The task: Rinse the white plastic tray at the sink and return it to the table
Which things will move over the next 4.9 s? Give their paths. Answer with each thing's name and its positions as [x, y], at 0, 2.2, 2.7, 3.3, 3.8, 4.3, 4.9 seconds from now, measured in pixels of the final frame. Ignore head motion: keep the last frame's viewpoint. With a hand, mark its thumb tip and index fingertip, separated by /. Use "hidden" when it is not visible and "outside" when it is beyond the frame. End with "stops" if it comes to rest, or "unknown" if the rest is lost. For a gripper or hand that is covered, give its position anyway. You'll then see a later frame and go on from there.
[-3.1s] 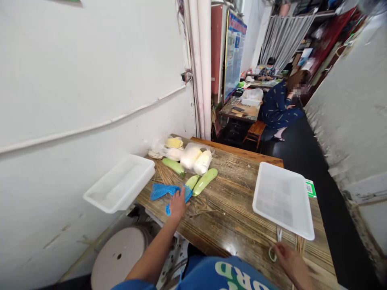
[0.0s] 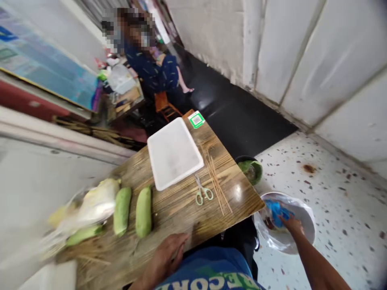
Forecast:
bunch of bamboo skewers: [90, 255] [91, 257] [90, 256] [84, 263] stops
green zucchini: [85, 234] [85, 234] [74, 238] [63, 245] [50, 251] stops
crumpled translucent plastic bag: [57, 236] [57, 236] [57, 236] [57, 236] [46, 233] [18, 246] outside
left hand: [180, 248]/[188, 236] [80, 260]/[86, 247] [80, 261]/[85, 249] [68, 265]/[72, 251] [20, 247]/[3, 246] outside [15, 265]/[36, 247]

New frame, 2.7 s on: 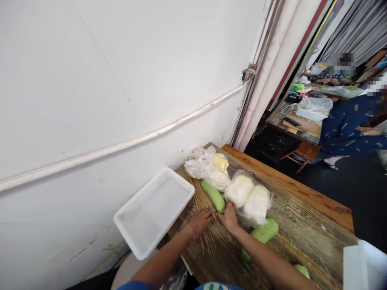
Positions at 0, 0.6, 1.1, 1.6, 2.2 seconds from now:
crumpled translucent plastic bag: [198, 164] [198, 164] [204, 162] [204, 162] [209, 166]
left hand: [209, 226]/[214, 219] [206, 219]/[214, 212] [206, 168]/[202, 155] [206, 153]/[203, 148] [236, 223]/[240, 216]
right hand: [219, 213]/[225, 205] [214, 213]/[217, 209] [217, 221]/[219, 213] [236, 245]/[234, 239] [290, 254]/[288, 247]

